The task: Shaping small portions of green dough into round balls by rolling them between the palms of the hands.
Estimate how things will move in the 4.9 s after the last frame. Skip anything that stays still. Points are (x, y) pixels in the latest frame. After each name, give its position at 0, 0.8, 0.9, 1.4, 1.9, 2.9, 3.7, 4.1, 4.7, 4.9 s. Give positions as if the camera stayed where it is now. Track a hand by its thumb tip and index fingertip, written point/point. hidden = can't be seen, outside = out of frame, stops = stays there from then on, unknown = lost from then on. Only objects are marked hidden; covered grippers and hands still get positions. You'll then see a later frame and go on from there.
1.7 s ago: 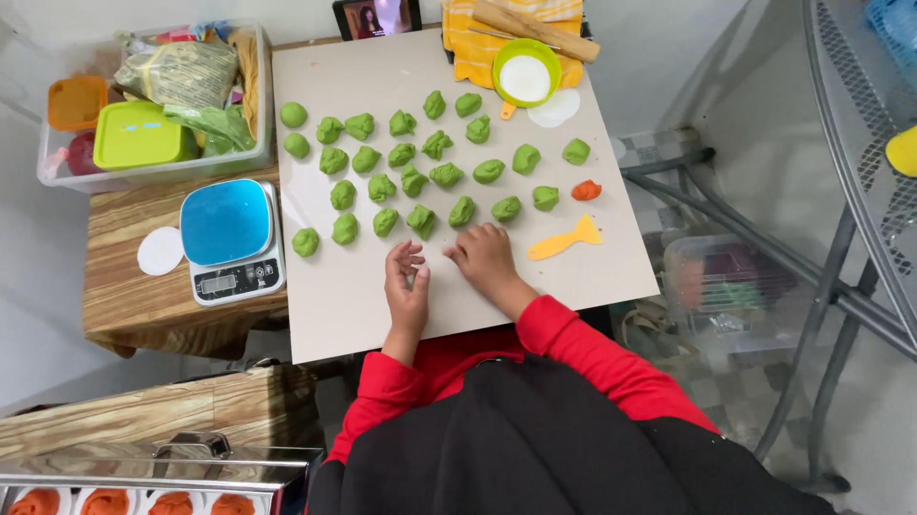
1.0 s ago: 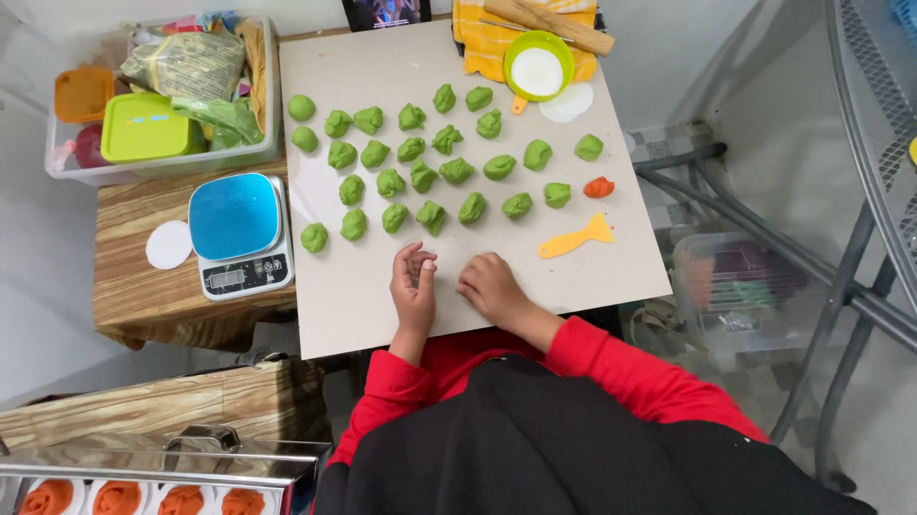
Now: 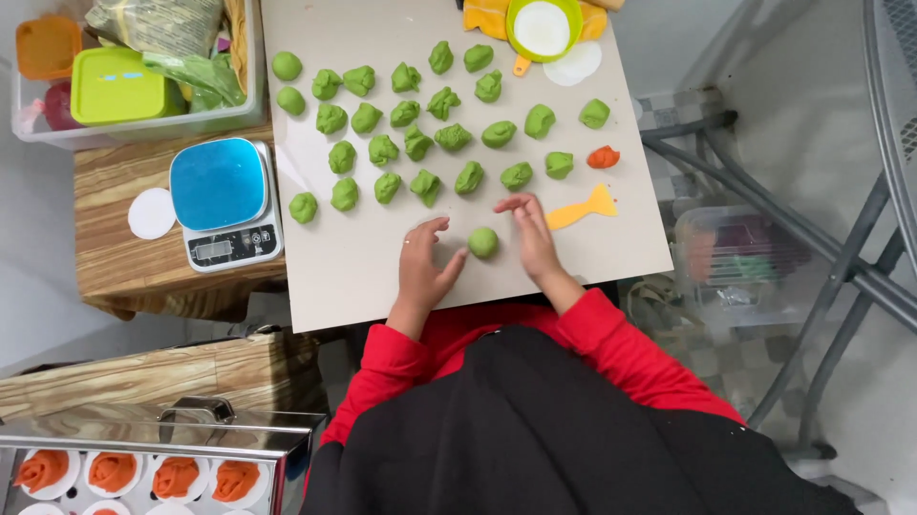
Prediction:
green dough ball: (483, 242) (298, 148) stops
green dough ball: (302, 207) (303, 202) (304, 201) (304, 197) (397, 213) (482, 249) (487, 250) (485, 254) (503, 243) (500, 243)
left hand: (468, 248)/(448, 219) (312, 157)/(283, 134) (307, 153)/(281, 132) (327, 205)/(298, 186) (395, 208)/(378, 183) (473, 244)/(480, 232) (471, 252)/(479, 246) (479, 251)/(486, 244) (511, 264)/(494, 224) (506, 263)/(490, 224)
right hand: (519, 209)/(508, 203) (540, 230)/(546, 219) (543, 229)/(548, 218) (543, 224)/(550, 211) (548, 215)/(547, 214) (485, 259)/(494, 258) (500, 241)/(501, 265) (489, 259)/(506, 261) (501, 232)/(493, 239) (509, 230)/(491, 236)

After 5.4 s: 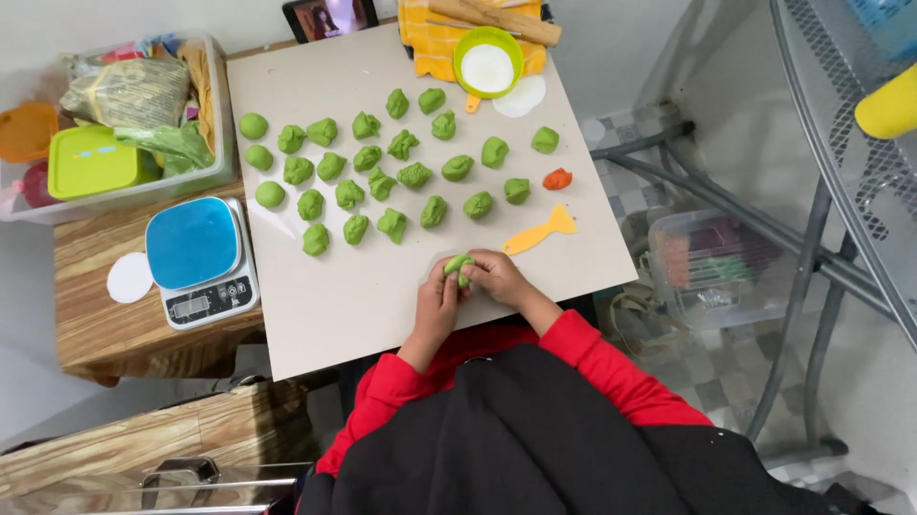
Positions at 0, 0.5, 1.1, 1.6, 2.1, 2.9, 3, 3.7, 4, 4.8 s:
green dough ball: (458, 267) (453, 271) (489, 264) hidden hidden hidden hidden hidden hidden hidden
left hand: (453, 273)/(464, 259) (446, 272)/(458, 261) (444, 280)/(410, 240) (365, 274)/(350, 242) (358, 276)/(351, 248) (362, 275)/(355, 247) (364, 273)/(357, 245) (364, 272)/(342, 249) (359, 274)/(343, 251) (372, 274)/(356, 248)
right hand: (462, 267)/(464, 280) (466, 259)/(458, 277) (497, 238)/(483, 250) (405, 263)/(425, 235) (457, 276)/(486, 278) (447, 298)/(439, 279) (457, 310)/(445, 292) (382, 277)/(406, 266) (425, 271)/(442, 269) (414, 280)/(437, 272)

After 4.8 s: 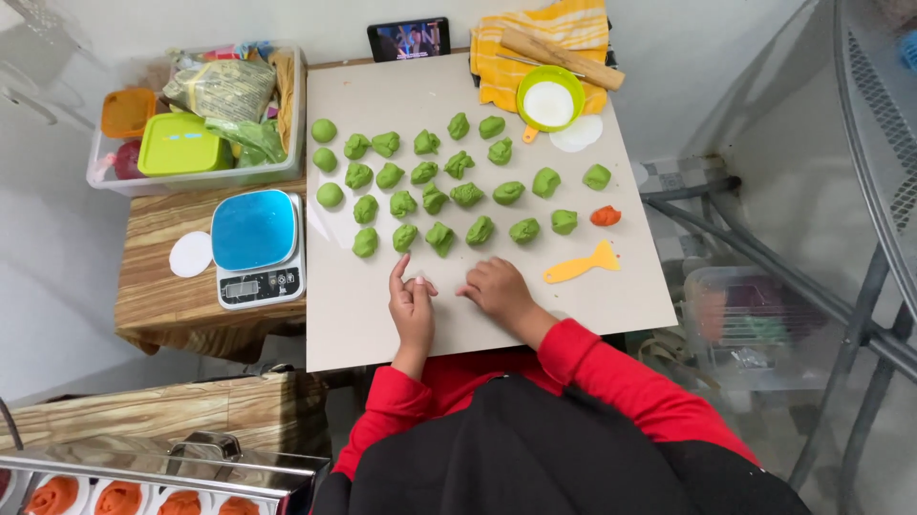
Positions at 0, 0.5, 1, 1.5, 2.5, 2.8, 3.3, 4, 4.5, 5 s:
green dough ball: hidden hidden hidden hidden hidden hidden hidden hidden (475, 301) (402, 268)
left hand: (417, 284)/(406, 257) (420, 280)/(408, 254) (417, 283)/(406, 256) (420, 281)/(410, 254) (418, 280)/(408, 255) (407, 285)/(397, 260) (410, 284)/(400, 260) (415, 283)/(407, 258) (488, 318)/(471, 270) (417, 277)/(395, 256)
right hand: (455, 295)/(476, 292) (459, 307)/(484, 305) (467, 300)/(491, 295) (441, 302)/(473, 280) (426, 292)/(447, 283) (447, 322)/(471, 313) (447, 315)/(468, 307) (435, 303)/(452, 299) (502, 244)/(490, 245) (509, 262)/(505, 263)

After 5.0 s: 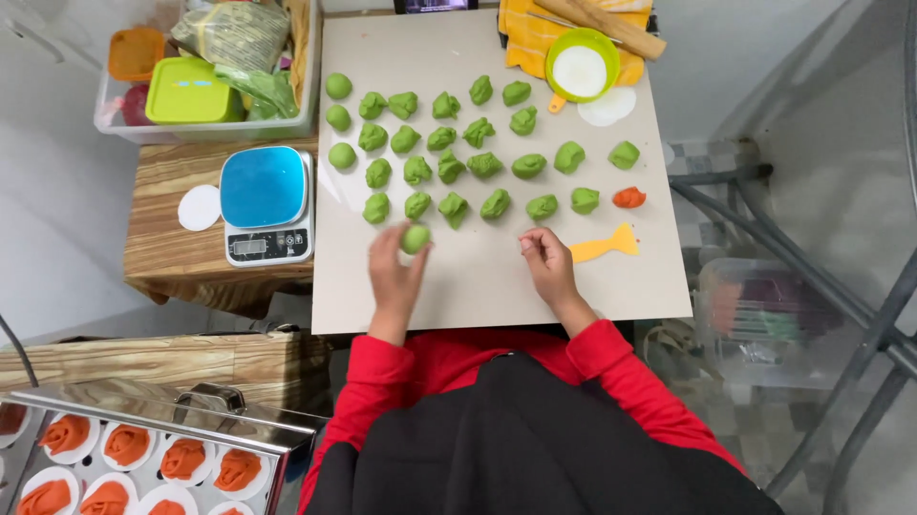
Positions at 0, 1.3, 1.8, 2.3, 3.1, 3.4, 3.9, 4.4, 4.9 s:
green dough ball: (415, 239) (341, 192) stops
green dough ball: (375, 207) (462, 244) (487, 250) (487, 249) (490, 256) (479, 260) (491, 256) (483, 256) (494, 259)
left hand: (430, 249)/(409, 225) (459, 247)/(463, 234) (483, 252)/(488, 243) (490, 256)/(484, 243) (491, 267)/(486, 245) (479, 255)/(480, 240) (493, 269)/(491, 240) (480, 260)/(485, 235) (502, 279)/(494, 238)
right hand: (526, 241)/(522, 241) (503, 245)/(495, 234) (494, 243)/(489, 271) (489, 253)/(485, 255) (485, 268)/(495, 271) (485, 282)/(483, 263) (483, 270)/(495, 271) (498, 257)/(495, 275) (492, 262)/(500, 277)

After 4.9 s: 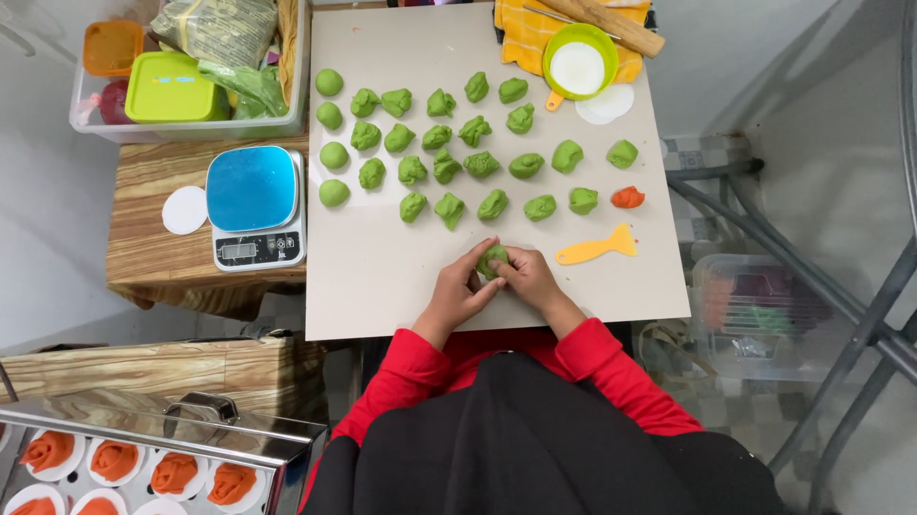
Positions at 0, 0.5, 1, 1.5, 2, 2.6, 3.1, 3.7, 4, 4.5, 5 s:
green dough ball: (493, 260) (476, 264) (504, 266) (494, 265) (442, 253) (455, 260) (450, 264) (445, 262) (458, 252) hidden hidden
left hand: (501, 281)/(493, 239) (461, 253)/(476, 245) (496, 286)/(499, 248) (491, 269)/(495, 246) (471, 254)/(447, 232) (437, 241)/(454, 248) (445, 243)/(464, 254) (451, 247)/(464, 254) (444, 244)/(464, 238) (454, 258)/(450, 226) (402, 246)/(415, 231)
right hand: (490, 263)/(499, 278) (480, 283)/(492, 287) (490, 265)/(503, 270) (497, 265)/(496, 271) (503, 251)/(495, 242) (499, 254)/(490, 251) (492, 259)/(488, 253) (491, 259)/(488, 256) (484, 269)/(482, 242) (511, 263)/(510, 277) (460, 278)/(480, 264)

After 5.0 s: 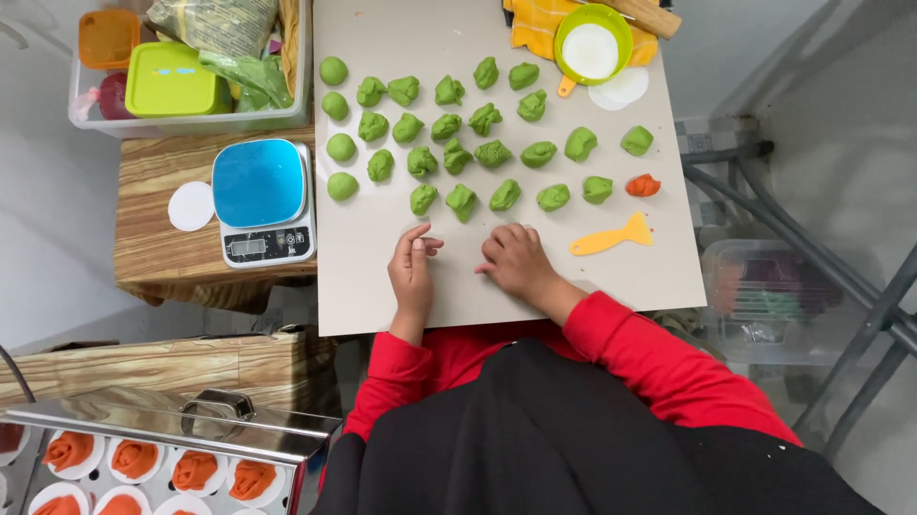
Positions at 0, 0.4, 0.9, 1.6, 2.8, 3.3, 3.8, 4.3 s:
green dough ball: hidden hidden hidden hidden (519, 257) (538, 280) hidden hidden
left hand: (416, 240)/(428, 225) (416, 247)/(434, 238) (428, 242)/(438, 234) stops
right hand: (474, 271)/(493, 256) (491, 277)/(495, 264) (481, 273)/(509, 274) (498, 280)/(522, 285) (499, 263)/(513, 250) (509, 290)/(534, 265) (451, 241)/(474, 237) (511, 275)/(546, 281)

